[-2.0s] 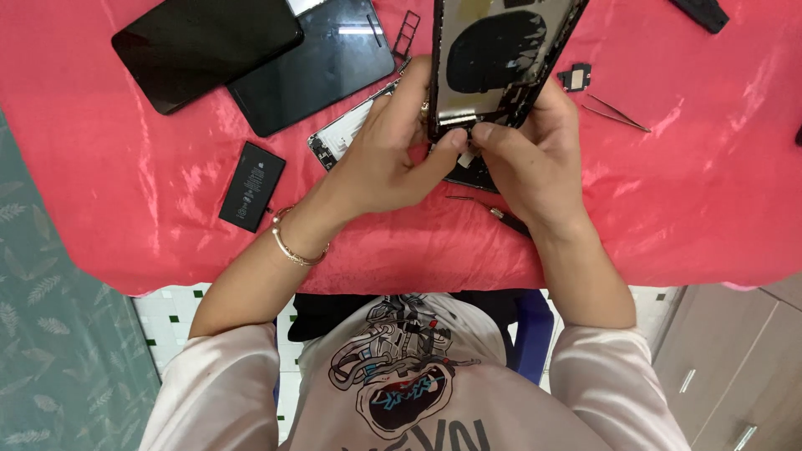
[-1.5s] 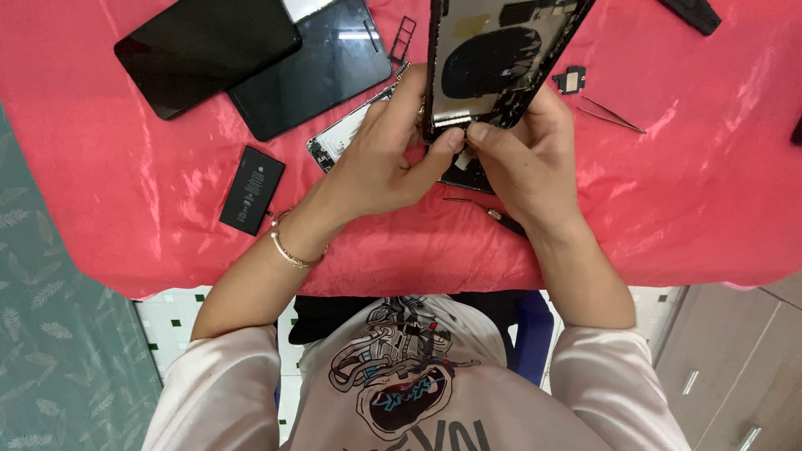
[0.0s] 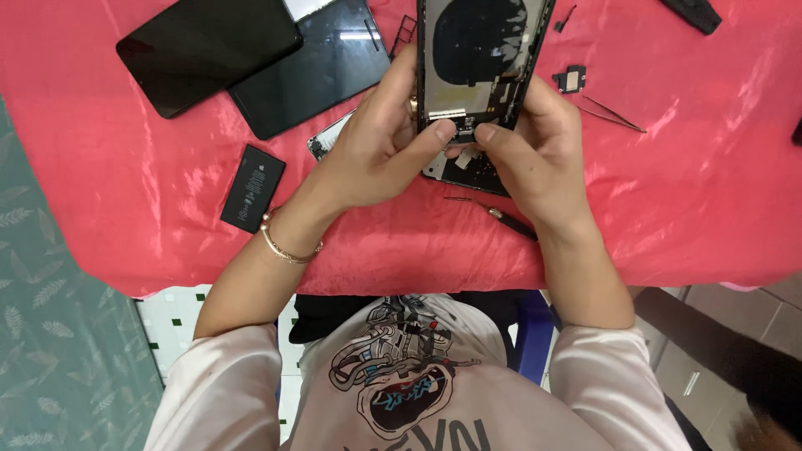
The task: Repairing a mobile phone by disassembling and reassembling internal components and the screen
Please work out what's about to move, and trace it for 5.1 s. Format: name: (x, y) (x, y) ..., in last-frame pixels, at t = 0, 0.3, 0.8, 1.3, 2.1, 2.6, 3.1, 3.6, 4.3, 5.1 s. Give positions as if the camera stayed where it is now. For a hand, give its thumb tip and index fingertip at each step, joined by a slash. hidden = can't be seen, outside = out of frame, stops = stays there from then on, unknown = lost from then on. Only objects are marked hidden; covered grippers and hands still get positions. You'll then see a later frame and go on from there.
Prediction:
open black phone back housing: (482, 31) (484, 32) (490, 40) (500, 63) (509, 72) (481, 27) (498, 25) (505, 25) (523, 40) (520, 41)
left hand: (454, 122)/(461, 57) (455, 124)/(462, 65) (454, 129)/(460, 80) (458, 134)/(470, 78) (459, 135)/(477, 88) (451, 91)/outside (462, 102)/(459, 95) (463, 117)/(461, 118) (460, 134)/(461, 138) (461, 138)/(460, 143)
right hand: (477, 126)/(475, 85) (478, 124)/(475, 91) (473, 131)/(479, 104) (475, 125)/(481, 107) (474, 130)/(483, 113) (496, 105)/(484, 73) (496, 96)/(490, 67) (482, 109)/(489, 87) (474, 118)/(497, 80) (476, 121)/(496, 84)

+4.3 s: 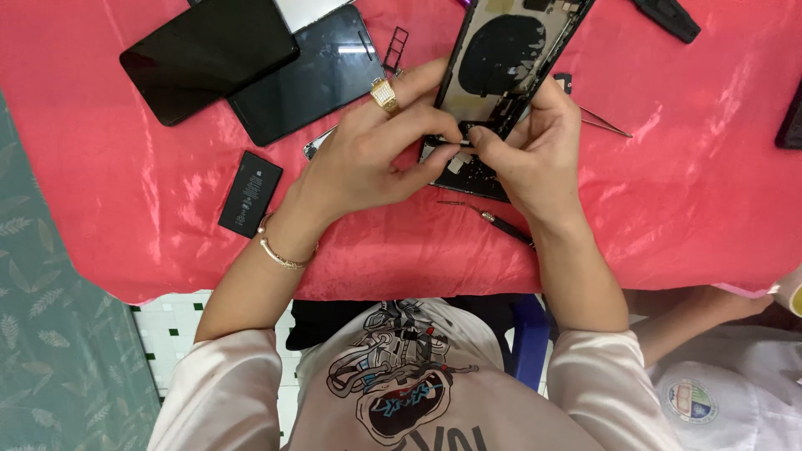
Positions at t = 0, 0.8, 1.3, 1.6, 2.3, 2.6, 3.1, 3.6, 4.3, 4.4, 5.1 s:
open black phone back housing: (508, 48) (506, 48) (505, 47) (505, 47) (499, 43) (501, 40) (500, 36) (504, 37) (487, 53) (479, 56) (375, 170)
left hand: (450, 137)/(450, 141) (451, 140)/(449, 145) (452, 141)/(450, 142) (454, 139)/(449, 140) (454, 128)/(444, 121) (452, 124)/(445, 121) (447, 122)/(441, 114) (447, 116)/(422, 49) (451, 120)/(440, 105) (449, 124)/(445, 101) (365, 238)/(358, 217)
right hand: (463, 122)/(485, 86) (466, 125)/(483, 90) (467, 128)/(482, 93) (462, 127)/(481, 90) (472, 121)/(481, 76) (479, 120)/(485, 78) (475, 116)/(487, 74) (479, 115)/(490, 68) (489, 105)/(478, 75) (498, 91)/(471, 70) (569, 159)/(566, 144)

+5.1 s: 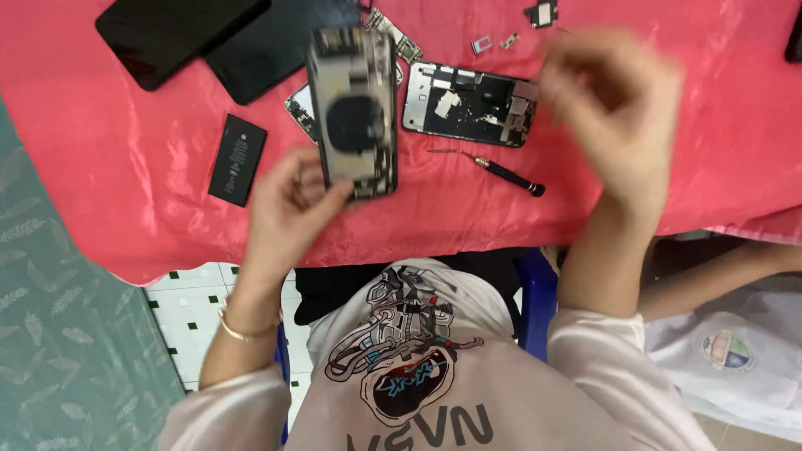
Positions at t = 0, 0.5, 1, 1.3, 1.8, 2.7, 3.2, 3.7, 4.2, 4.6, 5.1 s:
open black phone back housing: (355, 115) (368, 158) (377, 83) stops
black precision screwdriver: (506, 174) (503, 174) (504, 232) (445, 255) (478, 216) (520, 166) (517, 175) stops
left hand: (350, 186)/(341, 164) (360, 219)/(334, 188) (352, 209)/(340, 183) (430, 278)/(428, 253) (431, 294)/(430, 274) (438, 125)/(438, 122) (461, 91)/(459, 86) (460, 96)/(456, 79) (448, 115)/(450, 91) (436, 114)/(435, 99) (434, 115)/(431, 104)
right hand: (551, 75)/(545, 57) (496, 176)/(502, 165) (498, 244)/(501, 218) (457, 261)/(448, 234) (456, 260)/(442, 239) (511, 157)/(513, 143) (509, 168)/(513, 153) stops

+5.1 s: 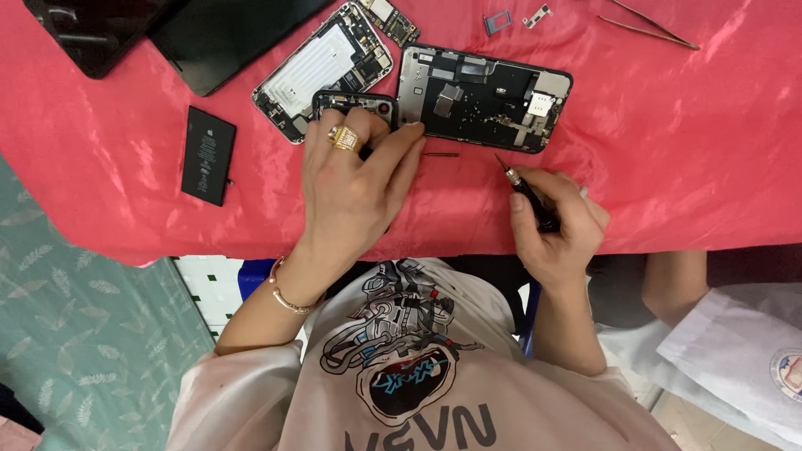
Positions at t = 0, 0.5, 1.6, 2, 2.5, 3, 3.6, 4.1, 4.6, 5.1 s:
black precision screwdriver: (528, 195) (528, 189) (530, 191) (530, 191) (530, 191) (529, 193) (528, 193) (527, 193) (526, 193) (536, 212)
left hand: (420, 134)/(416, 121) (453, 116)/(460, 95) (442, 103)/(460, 102) (456, 112)/(452, 104) (455, 108)/(448, 101) (437, 99)/(441, 118) (433, 116)/(422, 112) (417, 123)/(423, 107) (417, 115)/(406, 110) (419, 114)/(423, 106)
right hand: (515, 193)/(524, 175) (520, 187)/(535, 175) (520, 190)/(533, 175) (521, 190)/(532, 174) (520, 191)/(533, 175) (519, 190)/(530, 177) (519, 191)/(529, 177) (518, 191)/(531, 178) (516, 191)/(530, 178) (530, 203)/(540, 189)

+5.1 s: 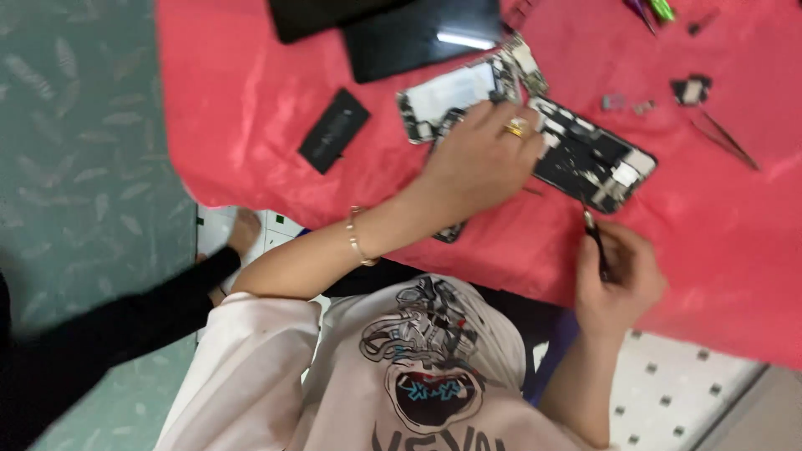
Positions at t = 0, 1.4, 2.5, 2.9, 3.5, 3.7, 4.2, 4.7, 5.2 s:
black precision screwdriver: (598, 246) (558, 307) (549, 339) (547, 338) (545, 326) (544, 325) (541, 313) stops
left hand: (528, 141)/(528, 137) (496, 269)/(491, 239) (491, 308)/(481, 259) (494, 314)/(483, 267) (488, 307)/(472, 258) (489, 307)/(476, 263) (494, 301)/(480, 262) (497, 290)/(483, 256) (497, 288)/(487, 254)
right hand: (594, 237)/(605, 226) (533, 298)/(546, 285) (535, 338)/(542, 321) (531, 335)/(540, 319) (535, 327)/(543, 304) (536, 325)/(538, 301) (552, 317)/(535, 290) (550, 306)/(532, 284) (539, 313)/(533, 285)

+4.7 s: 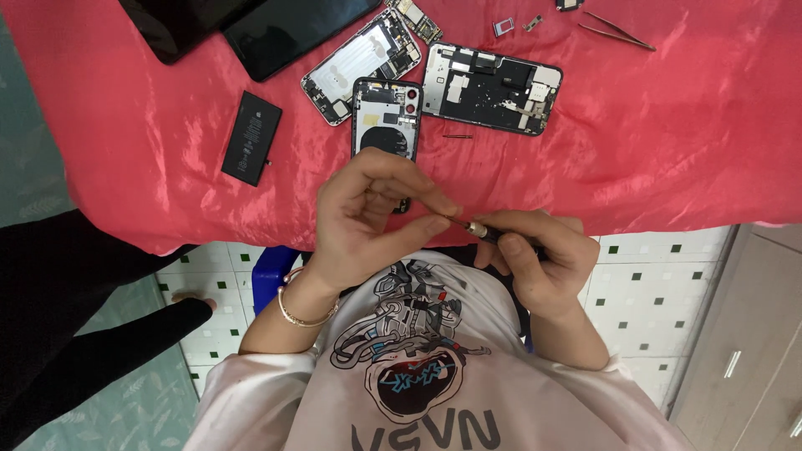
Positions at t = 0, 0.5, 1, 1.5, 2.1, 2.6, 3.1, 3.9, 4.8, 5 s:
black precision screwdriver: (496, 236) (498, 238) (495, 243) (487, 239) (477, 233) (503, 163) (498, 173) (503, 176) (482, 248) (478, 249)
left hand: (447, 224)/(423, 191) (447, 222)/(427, 188) (451, 230)/(435, 197) (452, 222)/(440, 195) (420, 208)/(422, 184) (379, 145)/(384, 124) (423, 147)/(416, 158) (426, 143)/(427, 145) (430, 229)/(429, 218) (433, 237)/(428, 223)
right hand: (506, 232)/(486, 218) (498, 242)/(488, 220) (490, 247)/(481, 224) (494, 239)/(484, 216) (461, 225)/(465, 200) (500, 162)/(495, 132) (488, 170)/(493, 153) (494, 173)/(496, 153) (470, 244)/(463, 231) (467, 243)/(460, 233)

